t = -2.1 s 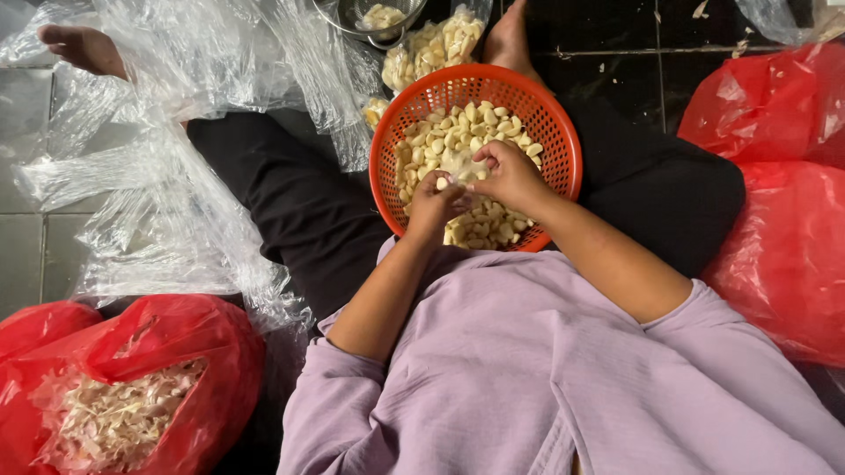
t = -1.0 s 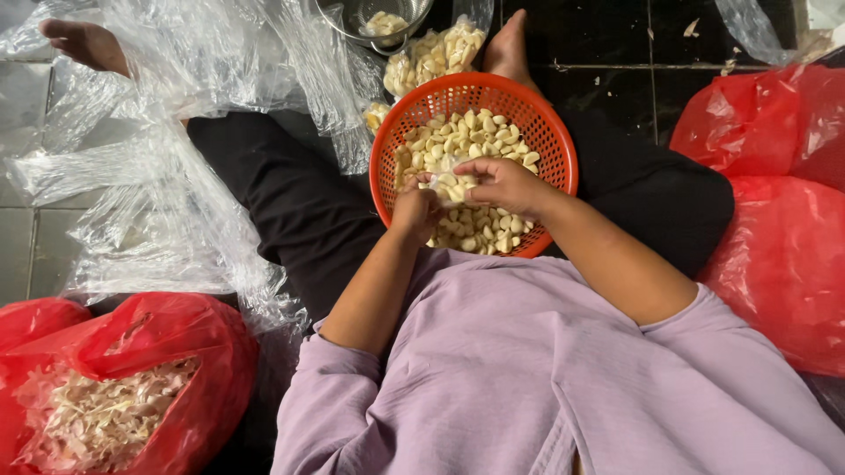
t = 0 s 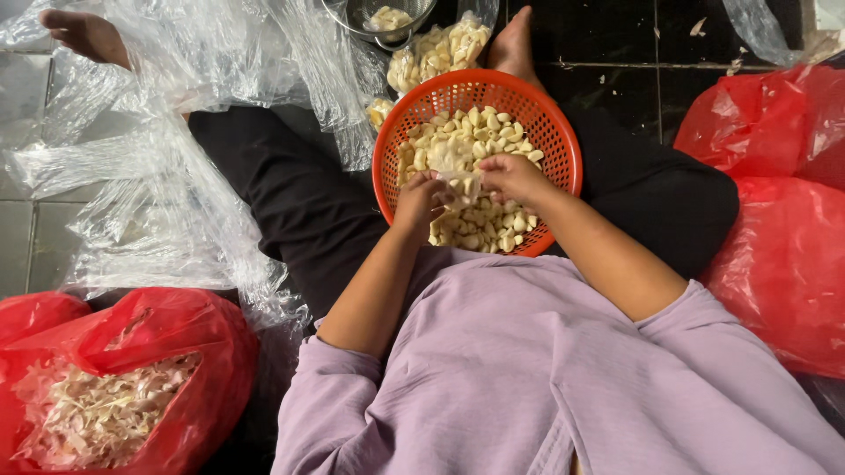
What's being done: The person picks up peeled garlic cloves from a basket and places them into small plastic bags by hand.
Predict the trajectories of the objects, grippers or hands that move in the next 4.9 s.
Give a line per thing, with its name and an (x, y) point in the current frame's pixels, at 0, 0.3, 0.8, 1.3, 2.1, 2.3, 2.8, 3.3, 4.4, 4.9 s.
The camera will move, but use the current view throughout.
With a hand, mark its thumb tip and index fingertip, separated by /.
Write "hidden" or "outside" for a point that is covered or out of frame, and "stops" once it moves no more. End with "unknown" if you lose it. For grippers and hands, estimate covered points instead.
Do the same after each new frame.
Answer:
small clear plastic bag: (456, 177) (459, 175) (434, 170) (442, 171) (453, 173) (453, 170) (456, 171) (447, 169) (442, 167) (447, 161)
left hand: (445, 185)/(441, 178) (454, 189)/(443, 191) (421, 171)/(418, 167) (431, 167)/(429, 169) (444, 175)/(439, 173) (438, 172)/(434, 174) (441, 167)/(438, 171) (439, 170)/(436, 172) (436, 170)/(436, 168) (432, 166)/(426, 163)
right hand: (481, 180)/(481, 168) (479, 171)/(478, 164) (458, 247)/(460, 227) (485, 225)/(474, 216) (468, 166)/(470, 156) (478, 169)/(479, 160) (481, 226)/(483, 212) (471, 167)/(452, 155) (461, 172)/(451, 156) (465, 152)/(466, 142)

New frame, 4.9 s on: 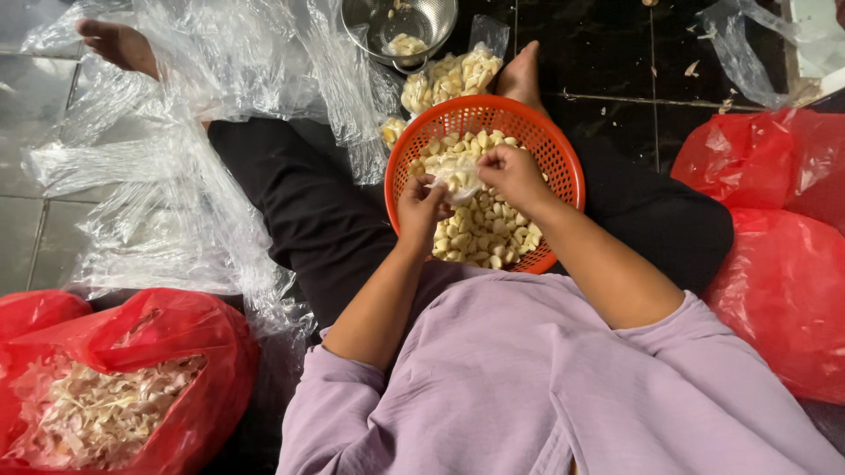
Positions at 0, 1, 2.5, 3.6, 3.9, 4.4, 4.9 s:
small clear plastic bag: (457, 178) (495, 165) (470, 188) (488, 217) (478, 214) (478, 219) (498, 226)
left hand: (442, 182)/(436, 180) (482, 216)/(481, 218) (460, 194)/(466, 193) (490, 212)/(487, 219) (482, 202)/(478, 214) (476, 204)/(462, 165) (500, 211)/(503, 208)
right hand: (475, 170)/(476, 162) (459, 235)/(435, 232) (478, 222)/(478, 205) (495, 199)/(493, 196) (494, 205)/(489, 200) (486, 216)/(489, 215) (510, 190)/(510, 198)

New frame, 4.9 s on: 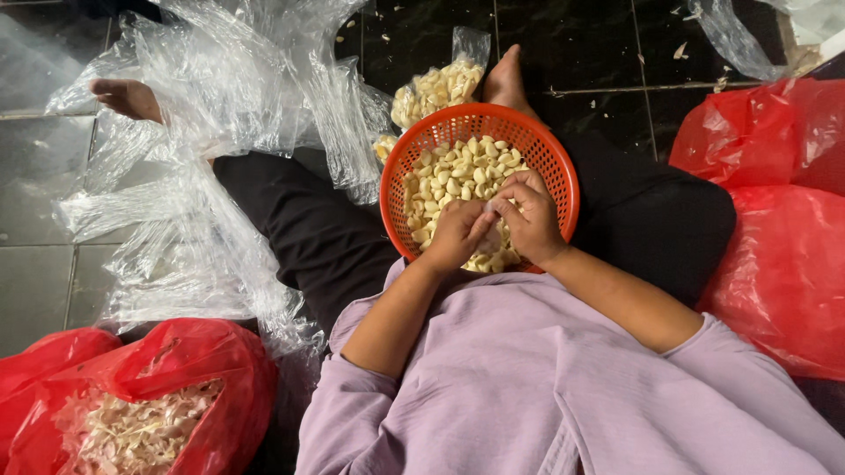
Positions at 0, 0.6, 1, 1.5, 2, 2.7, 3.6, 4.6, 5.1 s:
small clear plastic bag: (491, 231) (451, 82) (390, 60) stops
small clear plastic bag: hidden hidden hidden (415, 164) (429, 200) (459, 197) (459, 191) (470, 189) (488, 182)
left hand: (491, 216)/(496, 213) (360, 169)/(340, 152) (353, 181)/(347, 165) (431, 188)/(430, 187) (488, 218)/(479, 215) (456, 210)/(458, 206) (432, 205)/(429, 202) (447, 209)/(441, 203) (473, 203)/(474, 196)
right hand: (495, 196)/(497, 203) (483, 58)/(481, 50) (463, 160)/(463, 154) (446, 195)/(443, 190) (489, 207)/(485, 206) (481, 216)/(480, 212) (485, 211)/(514, 198) (477, 224)/(492, 204) (473, 234)/(468, 211)

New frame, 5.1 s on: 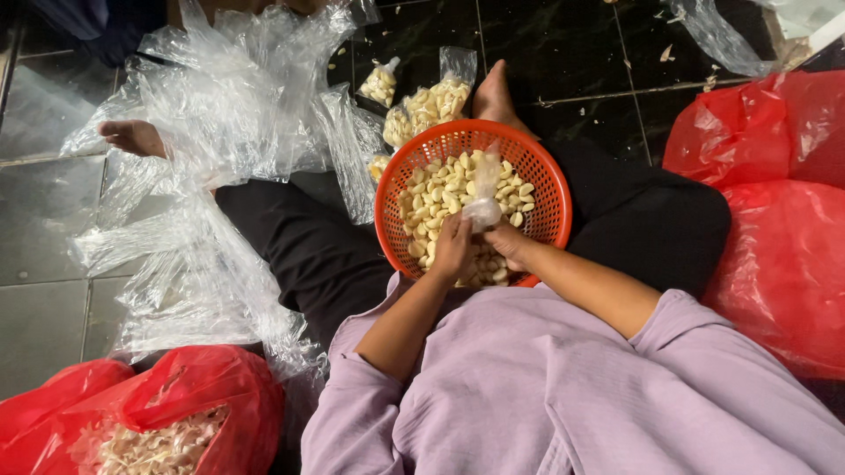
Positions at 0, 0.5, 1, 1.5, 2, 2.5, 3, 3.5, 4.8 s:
small clear plastic bag: (483, 195) (448, 204) (450, 198) (460, 208) (463, 212) (460, 209) (468, 205) (473, 210) (477, 216)
handful of peeled garlic cloves: hidden (473, 238) (485, 238) (493, 242) (495, 234) (481, 221) hidden hidden hidden
left hand: (469, 217)/(470, 209) (427, 212)/(420, 203) (465, 222)/(460, 211) (480, 230)/(481, 220) (473, 234)/(470, 218) (473, 232)/(472, 220) (474, 243)/(473, 226) stops
right hand: (471, 248)/(466, 225) (473, 233)/(461, 213) (478, 227)/(465, 214) (473, 232)/(476, 226) (489, 216)/(487, 205) (476, 224)/(483, 200) (472, 232)/(476, 224) (475, 236)/(472, 234) (482, 257)/(487, 252)

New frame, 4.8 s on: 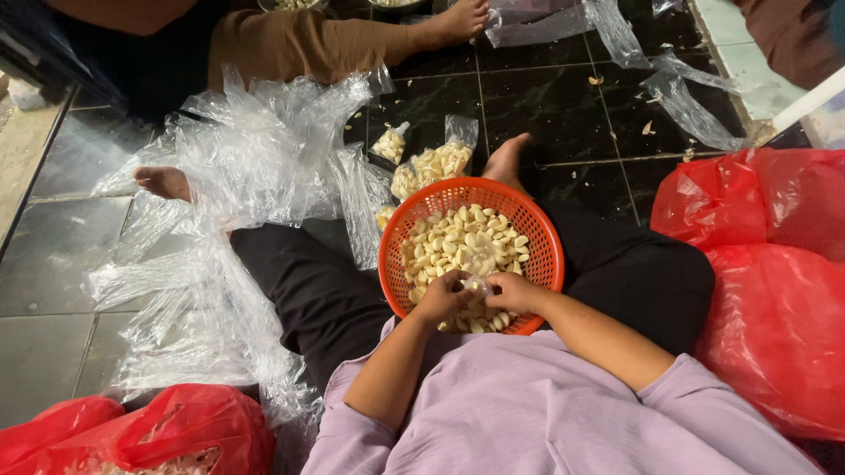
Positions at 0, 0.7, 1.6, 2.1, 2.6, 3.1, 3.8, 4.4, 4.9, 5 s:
small clear plastic bag: (478, 264) (477, 262) (444, 252) (453, 264) (455, 268) (455, 261) (464, 262) (467, 266) stops
left hand: (474, 292)/(471, 279) (475, 296)/(474, 283) (418, 254)/(420, 254) (446, 264)/(440, 262) (454, 271)/(448, 268) (465, 267)/(458, 269) (475, 283)/(469, 274) (466, 282)/(460, 271) (469, 283)/(463, 272) (460, 273)/(454, 267)
right hand: (482, 304)/(487, 299) (488, 297)/(498, 295) (472, 330)/(478, 292) (473, 337)/(476, 312) (481, 295)/(474, 273) (475, 282)/(468, 258) (476, 283)/(479, 264) (473, 293)/(468, 273) (487, 267)/(484, 254) (493, 262)/(492, 244)

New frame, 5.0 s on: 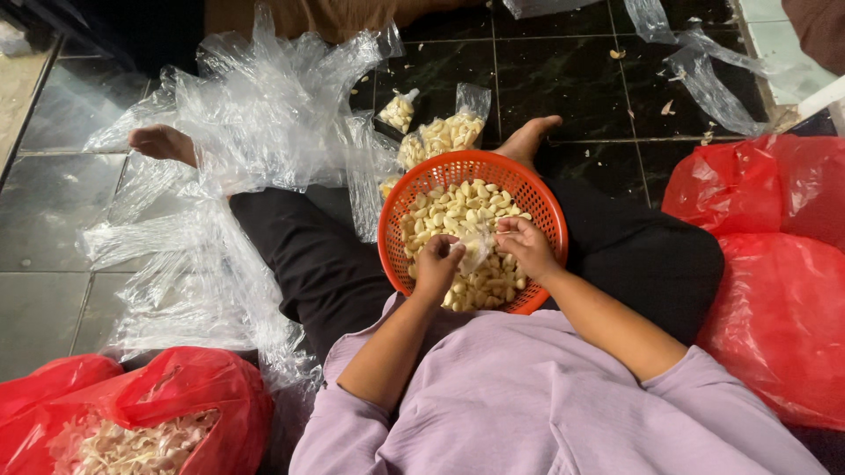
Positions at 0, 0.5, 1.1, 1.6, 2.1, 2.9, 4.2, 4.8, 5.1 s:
small clear plastic bag: (474, 247) (440, 236) (453, 240) (458, 248) (456, 248) (473, 252) (469, 246) (475, 242) (458, 238)
left hand: (464, 248)/(458, 242) (418, 223)/(415, 222) (465, 246)/(464, 246) (467, 244)/(468, 244) (480, 254)/(478, 249) (493, 271)/(487, 270) (460, 242)/(459, 238) (457, 233)/(457, 229) (443, 227)/(443, 222)
right hand: (498, 238)/(498, 221) (489, 312)/(487, 277) (476, 270)/(469, 249) (482, 264)/(474, 252) (484, 263)/(475, 240) (495, 251)/(503, 252) (491, 253)/(474, 226) (505, 211)/(500, 204) (479, 264)/(468, 252)

